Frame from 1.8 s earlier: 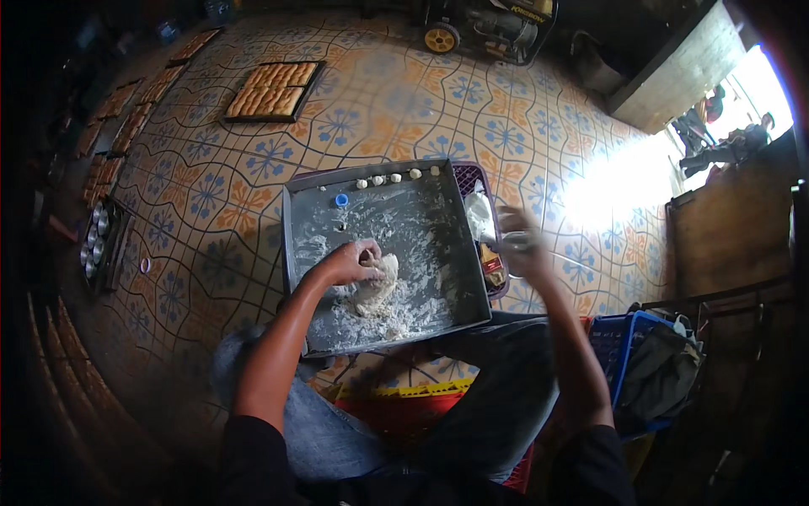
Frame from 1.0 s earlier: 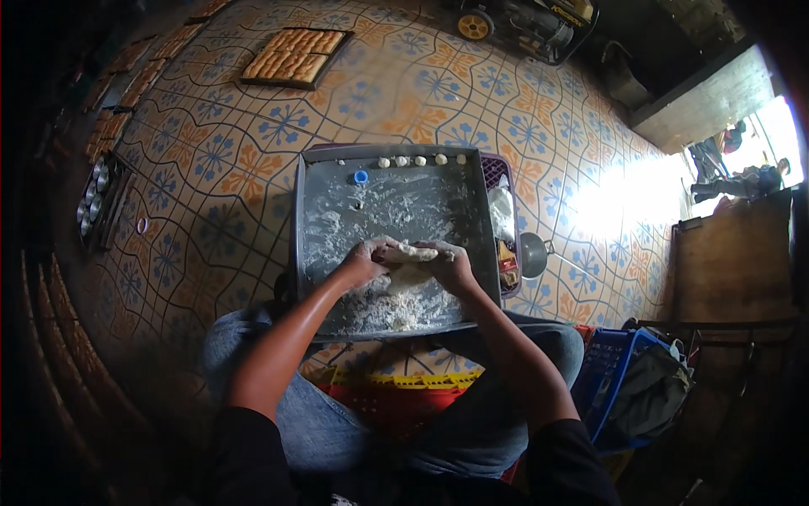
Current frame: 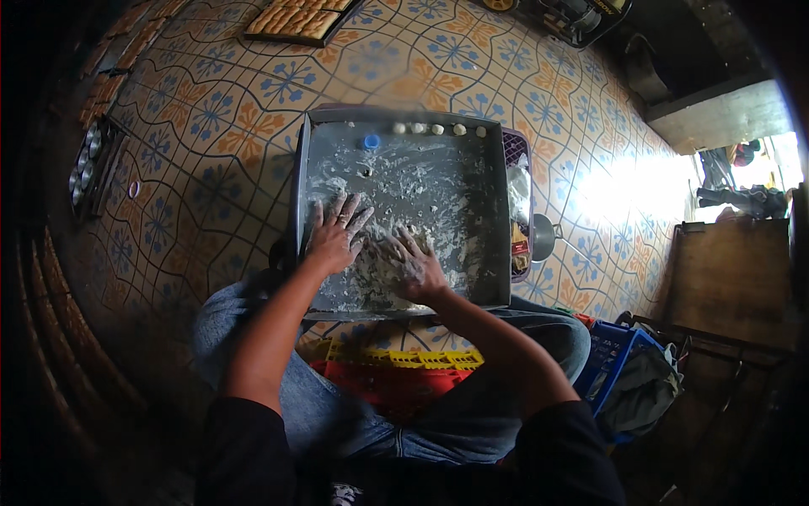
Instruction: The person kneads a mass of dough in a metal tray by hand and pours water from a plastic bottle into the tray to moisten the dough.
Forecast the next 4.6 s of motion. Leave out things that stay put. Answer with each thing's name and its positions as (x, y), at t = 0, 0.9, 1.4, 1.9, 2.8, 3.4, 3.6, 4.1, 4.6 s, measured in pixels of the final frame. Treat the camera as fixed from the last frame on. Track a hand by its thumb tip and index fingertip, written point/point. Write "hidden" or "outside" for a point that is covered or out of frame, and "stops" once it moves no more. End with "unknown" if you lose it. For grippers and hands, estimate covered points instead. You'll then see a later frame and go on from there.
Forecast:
large lump of dough: (396, 268) (427, 263) (412, 264) (412, 270) (401, 257) (388, 255) (401, 262) (405, 252) (419, 245)
left hand: (363, 241)/(370, 209) (428, 258)/(423, 219) (417, 265)/(412, 225) (415, 258)/(415, 221) (390, 245)/(390, 219) (377, 272)/(381, 236) (378, 276)/(388, 252) (390, 261)/(394, 241) (421, 242)/(418, 211)
right hand: (387, 276)/(382, 240) (445, 221)/(455, 198) (418, 243)/(426, 217) (406, 255)/(419, 223) (405, 228)/(397, 207) (392, 260)/(396, 233) (400, 271)/(402, 247) (414, 256)/(414, 239) (443, 208)/(440, 197)

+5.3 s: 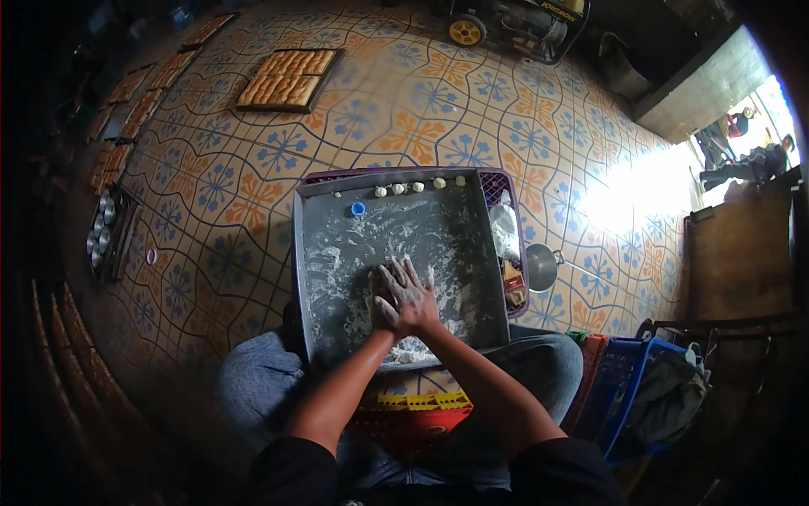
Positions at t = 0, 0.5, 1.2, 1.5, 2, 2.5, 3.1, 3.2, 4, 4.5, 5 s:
large lump of dough: (399, 307) (396, 308) (407, 306) (413, 310) (408, 292) (407, 298) (408, 294) (409, 294) (410, 297) (404, 299) (400, 300)
clear plastic water bottle: hidden hidden hidden hidden (536, 343) (539, 338) (608, 311) (609, 308) (508, 311) (461, 297) (453, 303)
left hand: (419, 301)/(402, 267) (415, 303)/(398, 269) (417, 298)/(407, 267) (415, 317)/(406, 279) (408, 297)/(404, 276) (408, 327)/(400, 292) (403, 307)/(391, 298) (403, 310)/(390, 301) (401, 318)/(394, 302) (402, 314)/(398, 300) (392, 316)/(391, 300)
right hand: (379, 300)/(385, 266) (381, 298)/(390, 262) (391, 298)/(401, 266) (584, 279)/(602, 256) (523, 357)/(550, 334) (533, 338)/(549, 331) (606, 316)/(629, 294) (609, 310)/(633, 285) (496, 333)/(499, 271) (442, 318)/(438, 269) (440, 326)/(433, 287)

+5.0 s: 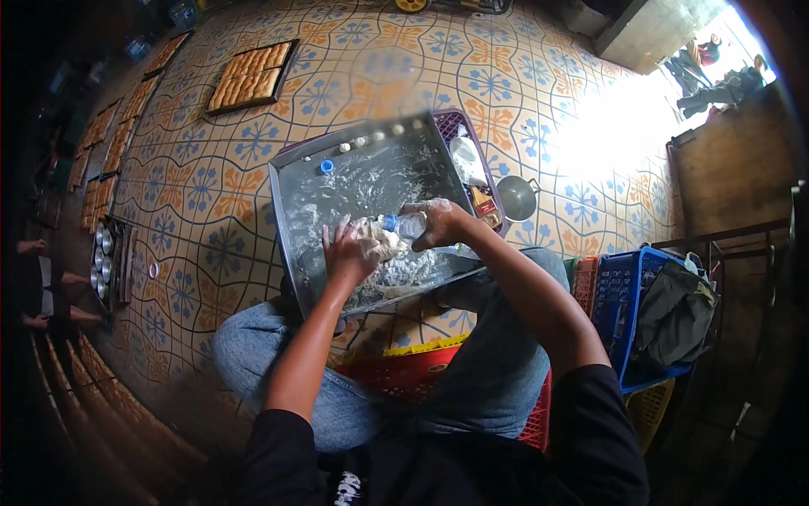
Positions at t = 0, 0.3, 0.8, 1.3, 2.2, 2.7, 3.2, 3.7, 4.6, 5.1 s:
large lump of dough: (380, 240) (375, 244) (373, 246) (370, 244) (386, 235) (398, 235) (385, 241) (367, 243) (396, 247) (406, 247)
clear plastic water bottle: (426, 229) (428, 230) (427, 235) (420, 230) (552, 247) (531, 275) hidden hidden hidden hidden
left hand: (376, 257)/(373, 242) (360, 243)/(361, 233) (360, 242)/(361, 233) (370, 242)/(362, 219) (373, 245)/(369, 222) (394, 276)/(392, 243) (378, 281)/(365, 246) (383, 293)/(360, 258) (384, 264)/(380, 239) (392, 276)/(384, 234)
right hand: (417, 251)/(405, 218) (422, 252)/(412, 222) (417, 252)/(423, 232) (414, 253)/(401, 222) (546, 247)/(560, 234) (514, 274)/(529, 267) (571, 206)/(584, 190) (387, 268)/(372, 243) (403, 264)/(412, 242) (482, 160)/(493, 164)

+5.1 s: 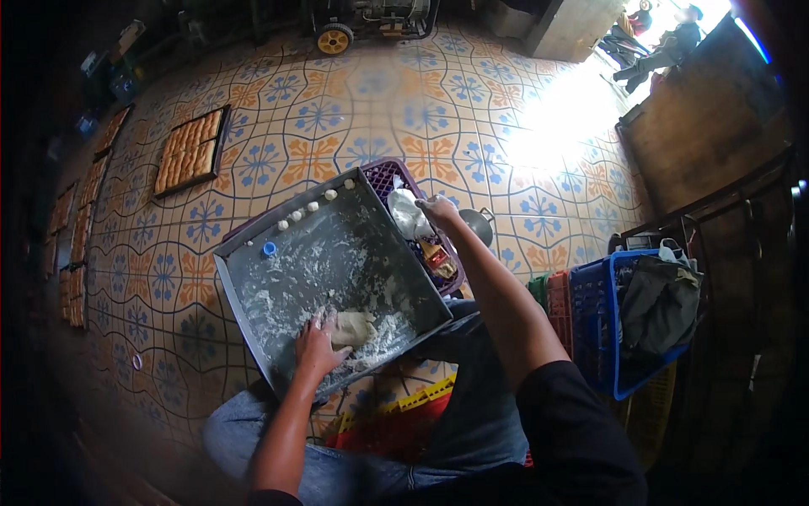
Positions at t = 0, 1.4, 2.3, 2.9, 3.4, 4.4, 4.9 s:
large lump of dough: (351, 329) (339, 347) (339, 347) (339, 347) (339, 347) (339, 347) (324, 343)
plastic bag of flour: (408, 214) (312, 304) (303, 330) (301, 328) (305, 321) (455, 177) (391, 217)
left hand: (350, 351)/(331, 312) (343, 352)/(325, 326) (339, 333)/(325, 311) (341, 334)/(326, 311) (342, 338)/(332, 322) (335, 308)/(335, 302) (335, 342)/(329, 326)
right hand: (412, 209)/(426, 208) (320, 316)/(318, 292) (322, 338)/(305, 314) (319, 340)/(307, 314) (315, 335)/(307, 309) (419, 194)/(425, 191) (344, 335)/(329, 317)

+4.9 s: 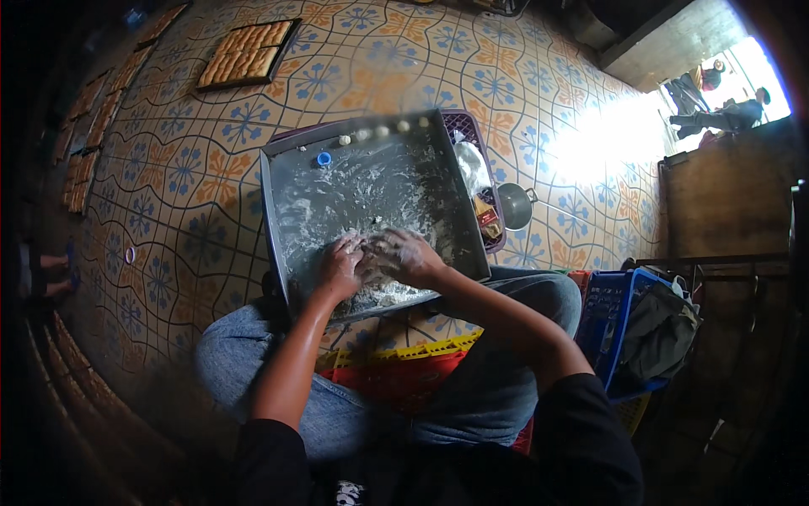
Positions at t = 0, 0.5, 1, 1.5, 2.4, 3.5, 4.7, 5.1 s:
large lump of dough: (377, 263) (383, 263) (385, 264) (388, 267) (379, 256) (366, 271) (368, 248) (349, 263)
left hand: (374, 268)/(373, 250) (373, 288)/(368, 242) (368, 266)/(367, 243) (375, 297)/(375, 259) (372, 284)/(364, 235) (361, 282)/(351, 228) unknown
right hand: (388, 263)/(380, 240) (398, 270)/(382, 246) (387, 274)/(378, 236) (398, 272)/(394, 247) (394, 278)/(374, 237) (383, 292)/(362, 258) (385, 271)/(374, 222) (361, 276)/(351, 251)

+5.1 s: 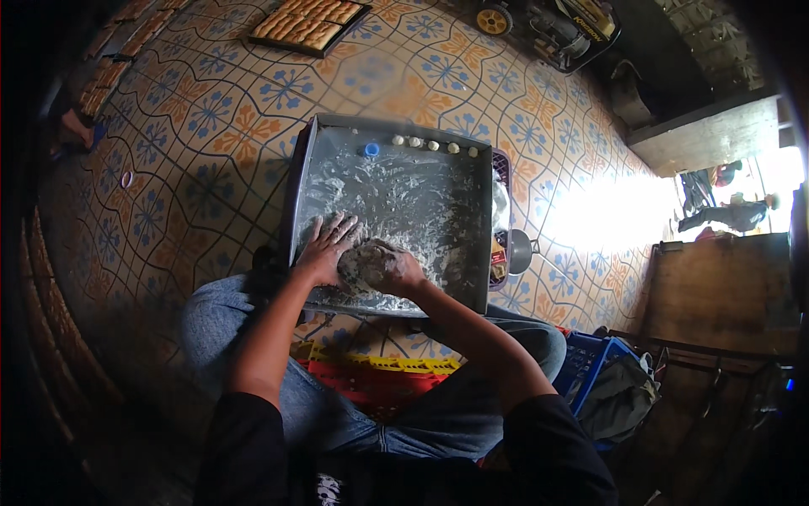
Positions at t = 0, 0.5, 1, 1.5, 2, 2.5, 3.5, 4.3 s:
large lump of dough: (369, 264) (385, 283) (398, 261) (397, 268) (402, 289) (370, 259) (394, 255) (387, 254)
left hand: (346, 290)/(358, 226) (348, 286)/(361, 227) (348, 291)/(361, 229) (349, 291)/(363, 228) (350, 293)/(362, 229) (338, 283)/(363, 231) (389, 257)/(398, 220) (373, 269)/(386, 236)
right hand: (367, 279)/(364, 252) (385, 293)/(373, 282) (386, 269)/(402, 221) (386, 274)/(388, 252) (398, 302)/(393, 284) (366, 270)/(363, 252) (398, 236)/(408, 211) (391, 251)/(400, 227)

